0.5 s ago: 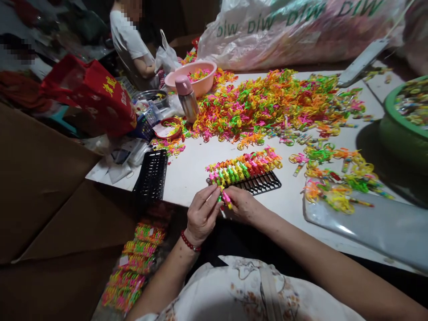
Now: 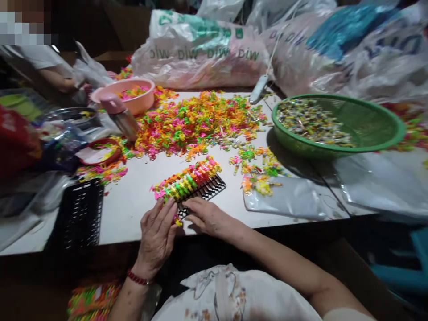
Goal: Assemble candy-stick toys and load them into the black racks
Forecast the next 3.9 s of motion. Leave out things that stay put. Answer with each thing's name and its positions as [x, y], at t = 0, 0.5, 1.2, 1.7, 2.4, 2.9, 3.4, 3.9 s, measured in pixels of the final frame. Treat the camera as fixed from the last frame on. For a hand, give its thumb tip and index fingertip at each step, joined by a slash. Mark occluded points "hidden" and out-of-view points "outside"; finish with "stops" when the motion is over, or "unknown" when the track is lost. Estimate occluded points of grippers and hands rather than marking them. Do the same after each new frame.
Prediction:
yellow candy-stick toy: [263, 186] [263, 188] [190, 205] [187, 213] [185, 218] hidden hidden hidden
orange candy-stick toy: [247, 184] [247, 184] [247, 184] [247, 184] [242, 189] [194, 206] [192, 213] hidden
left hand: [174, 222]/[178, 205] [178, 224]/[182, 207] [173, 223]/[175, 203] [178, 222]/[180, 202] [184, 221]/[189, 204] [181, 221]/[182, 200] [187, 219]/[191, 200] [189, 217]/[192, 199]
right hand: [192, 213]/[186, 207] [278, 189]/[271, 185] [181, 211]/[181, 211] [180, 219]/[179, 217] [254, 195]/[251, 195] [188, 212]/[188, 214] [187, 214]/[183, 212] [241, 179]/[243, 179]

